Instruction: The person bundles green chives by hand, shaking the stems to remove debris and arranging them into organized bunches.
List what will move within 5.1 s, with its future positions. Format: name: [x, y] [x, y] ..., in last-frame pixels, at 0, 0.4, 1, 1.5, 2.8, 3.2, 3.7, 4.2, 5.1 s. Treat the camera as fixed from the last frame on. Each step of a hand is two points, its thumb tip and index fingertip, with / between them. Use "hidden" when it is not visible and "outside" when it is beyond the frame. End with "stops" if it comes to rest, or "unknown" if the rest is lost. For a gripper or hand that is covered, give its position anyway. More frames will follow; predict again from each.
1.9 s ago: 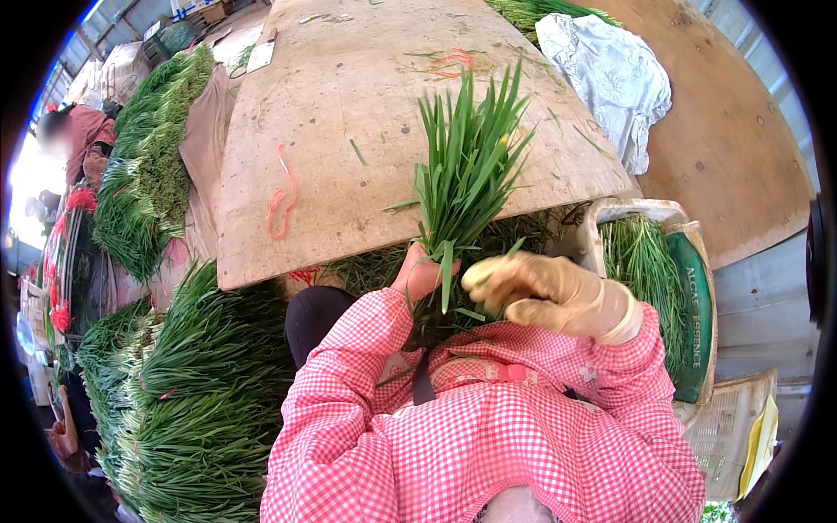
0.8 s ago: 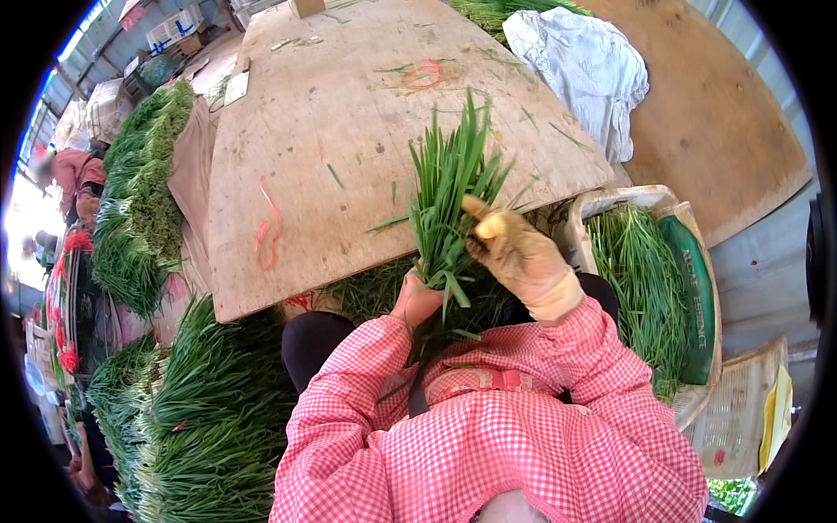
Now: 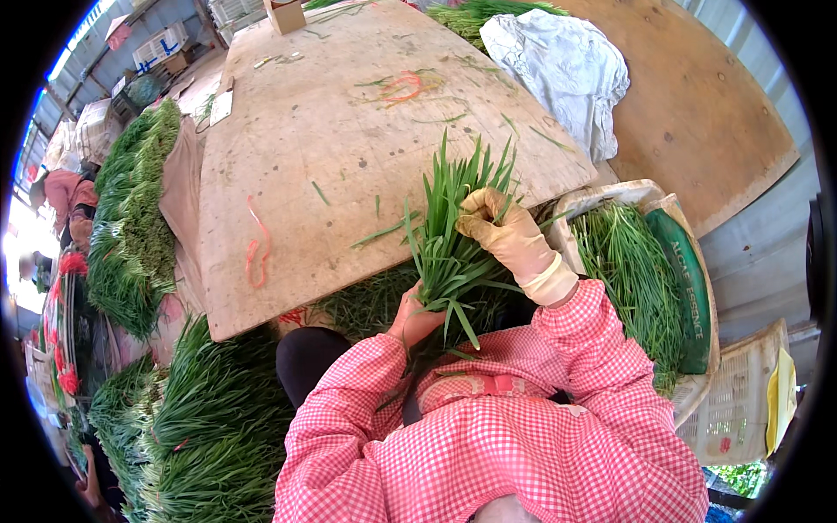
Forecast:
bunch of green chives: [449, 242] [444, 247] [457, 249] [407, 225] [285, 291] [250, 366] [241, 363] [238, 338] [327, 217]
red tying string: [260, 245] [260, 245] [260, 245] [260, 245] [260, 245] [260, 245] [254, 251] [256, 263] [377, 208]
left hand: [454, 306]/[449, 282] [449, 301]/[442, 279] [453, 302]/[445, 277] [431, 282]/[427, 268] [221, 289]/[229, 281] [187, 374]/[187, 350] [185, 354]/[185, 328] [191, 317]/[195, 292] [293, 182]/[285, 181]
right hand: [459, 220]/[463, 216] [551, 188]/[542, 193] [470, 262]/[468, 273] [481, 296]/[477, 299] [431, 335]/[437, 326] [385, 269]/[368, 248] [291, 230]/[272, 226] [309, 227]/[302, 227] [378, 208]/[371, 202]

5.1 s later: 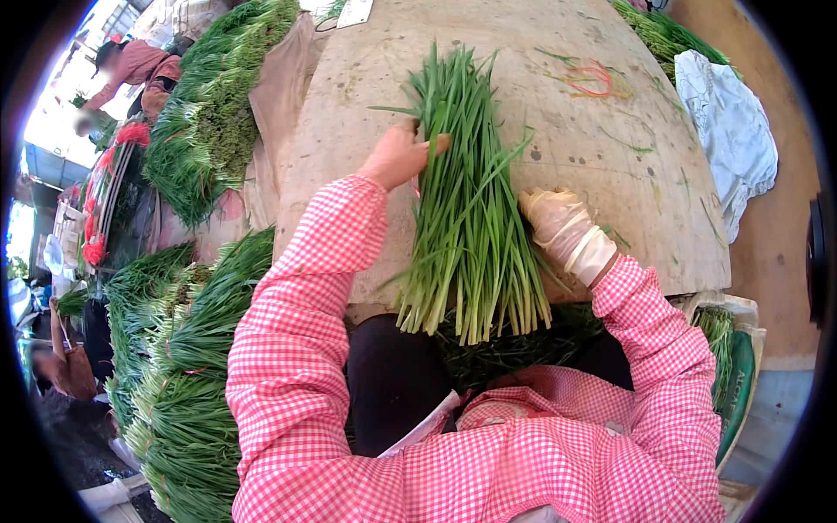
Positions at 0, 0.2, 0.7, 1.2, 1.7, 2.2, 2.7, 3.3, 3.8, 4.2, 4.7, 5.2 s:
bunch of green chives: [468, 196] [455, 197] [469, 199] [471, 185] [478, 186] [476, 202] [451, 188] [439, 160] stops
red tying string: [417, 191] [417, 191] [417, 191] [417, 191] [417, 191] [417, 191] [417, 191] [417, 191] [507, 207] [510, 195] [515, 188] [515, 188]
left hand: [443, 138]/[428, 129] [384, 170]/[381, 157] [417, 250]/[432, 220] [399, 222]/[417, 199] [425, 225]/[424, 215] [417, 252]/[417, 238] [403, 248]/[405, 239] [342, 229]/[347, 214] [384, 238]/[378, 229] [352, 228]/[349, 220] [385, 224]/[379, 205] [373, 236]/[356, 220]
right hand: [534, 216]/[527, 203] [537, 219]/[530, 205] [540, 236]/[537, 196] [478, 293]/[469, 251] [478, 294]/[468, 251] [570, 278]/[579, 264] [486, 283]/[507, 275] [495, 262]/[508, 274] [517, 251]/[525, 258] [512, 256]/[522, 259] [482, 251]/[499, 252] [477, 255]/[493, 254]

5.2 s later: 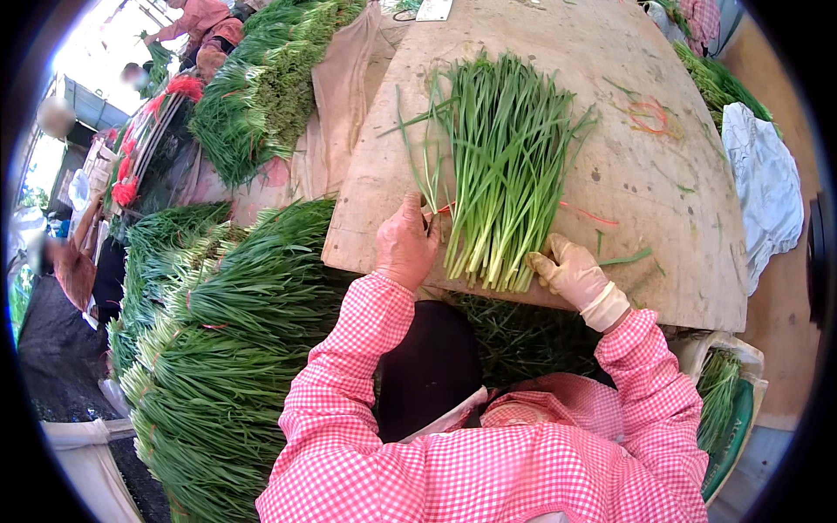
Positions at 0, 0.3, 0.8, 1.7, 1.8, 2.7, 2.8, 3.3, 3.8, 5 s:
bunch of green chives: hidden hidden hidden [668, 443] [666, 431] [692, 462] [691, 465] [678, 496] [672, 481] hidden
left hand: [436, 222]/[423, 204] [437, 227]/[429, 206] [459, 222]/[452, 190] [502, 235]/[527, 193] [520, 266]/[549, 227] [685, 479]/[720, 419] [681, 486]/[724, 431] [661, 505]/[708, 458] [651, 509]/[714, 452] [761, 342]/[736, 372]
right hand: [532, 258]/[544, 261] [531, 259]/[544, 260] [525, 257]/[538, 254] [698, 431]/[700, 430] [667, 417]/[690, 406] [658, 482]/[689, 456] [654, 482]/[683, 457] [683, 515]/[720, 467] [649, 487]/[703, 456] unknown

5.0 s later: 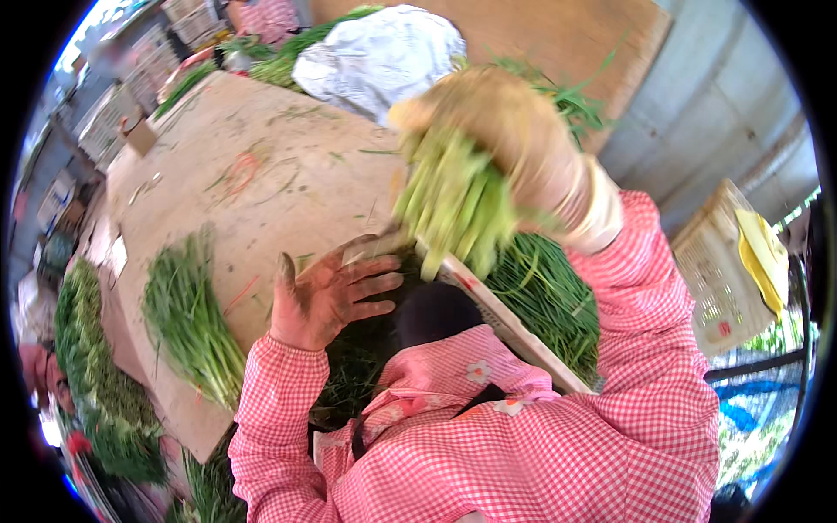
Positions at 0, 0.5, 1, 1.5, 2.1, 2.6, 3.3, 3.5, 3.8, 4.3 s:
bunch of green chives: [471, 183] [331, 273] [315, 288] [314, 277] [263, 269] [180, 213] [230, 181] [264, 179] [301, 173] [267, 218]
left hand: [274, 248]/[372, 238] [319, 338]/[350, 328] [327, 335]/[355, 318] [335, 355]/[358, 328] [248, 306]/[256, 254] [190, 196]/[180, 156] [286, 249]/[213, 205] [298, 282]/[255, 251] [293, 327]/[271, 302] [263, 283]/[275, 247]
right hand: [432, 174]/[407, 118] [362, 375]/[341, 381] [378, 382]/[340, 387] [369, 226]/[339, 246] [280, 226]/[273, 234] [200, 184]/[190, 170] [216, 94]/[213, 86] [252, 92]/[250, 83] [311, 75]/[301, 79] [256, 78]/[251, 87]

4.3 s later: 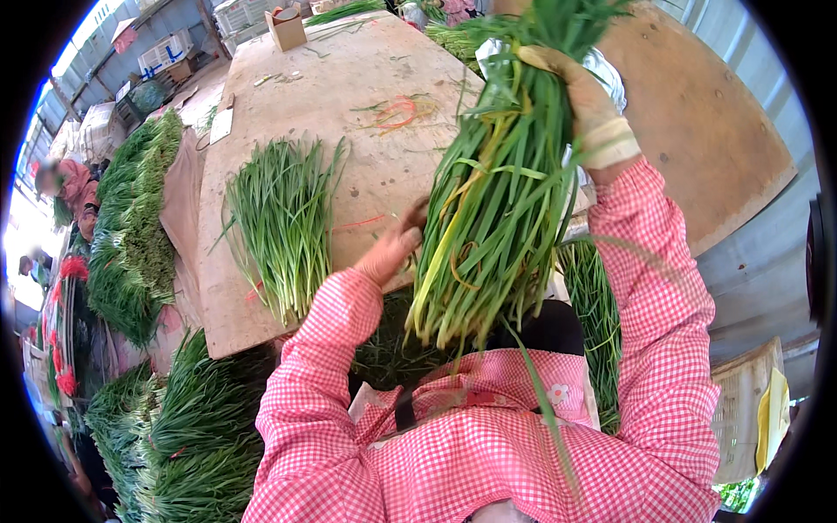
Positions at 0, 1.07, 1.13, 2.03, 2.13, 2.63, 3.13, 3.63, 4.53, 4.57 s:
bunch of green chives: [507, 177] [445, 226] [447, 226] [433, 233] [433, 231] [434, 230] [428, 239] [482, 252] [501, 229] [504, 230]
left hand: [422, 225]/[431, 198] [454, 288]/[471, 284] [456, 287]/[471, 283] [455, 292]/[462, 285] [453, 290]/[462, 286] [438, 294]/[454, 288] [447, 311]/[453, 299] [456, 365]/[429, 311] [430, 311]/[426, 294] [429, 320]/[426, 304]
right hand: [534, 53]/[518, 55] [466, 294]/[464, 259] [466, 294]/[465, 256] [582, 272]/[608, 246] [582, 270]/[612, 241] [443, 316]/[455, 279] [532, 253]/[534, 227] [500, 233]/[469, 236] [500, 212]/[497, 210] [506, 210]/[504, 207]

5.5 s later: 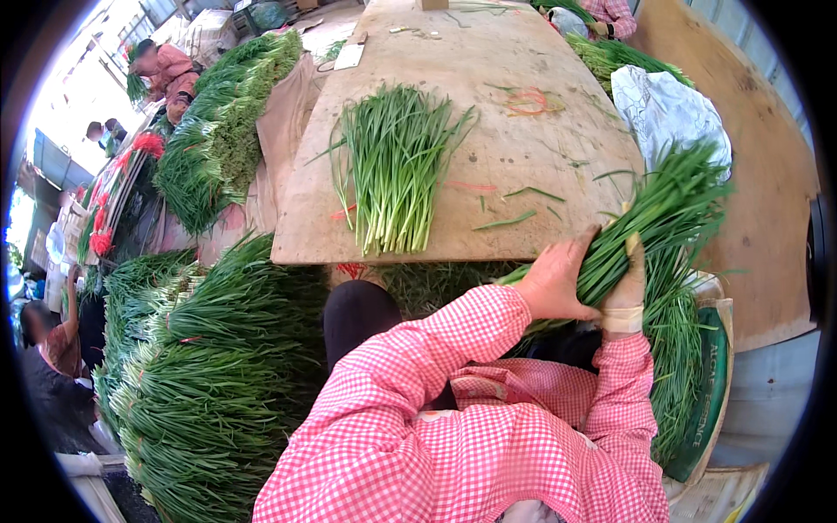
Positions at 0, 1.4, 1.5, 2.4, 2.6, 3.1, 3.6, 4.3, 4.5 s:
bunch of green chives: [621, 242] [587, 137] [587, 126] [455, 180] [440, 226] [390, 241] [393, 247] [382, 260] [388, 263]
left hand: [593, 312]/[591, 225] [607, 184]/[603, 130] [596, 167]/[594, 115] [387, 121]/[385, 113] [348, 178]/[355, 167] [304, 212]/[310, 201] [339, 211]/[335, 187] [313, 221]/[315, 195] [327, 221]/[327, 194]
right hand: [635, 235]/[617, 216] [635, 66]/[608, 42] [614, 86]/[604, 66] [574, 289]/[574, 281] [518, 301]/[512, 285] [641, 334]/[621, 343] [487, 270]/[479, 275] [514, 302]/[516, 301] [481, 296]/[499, 306]

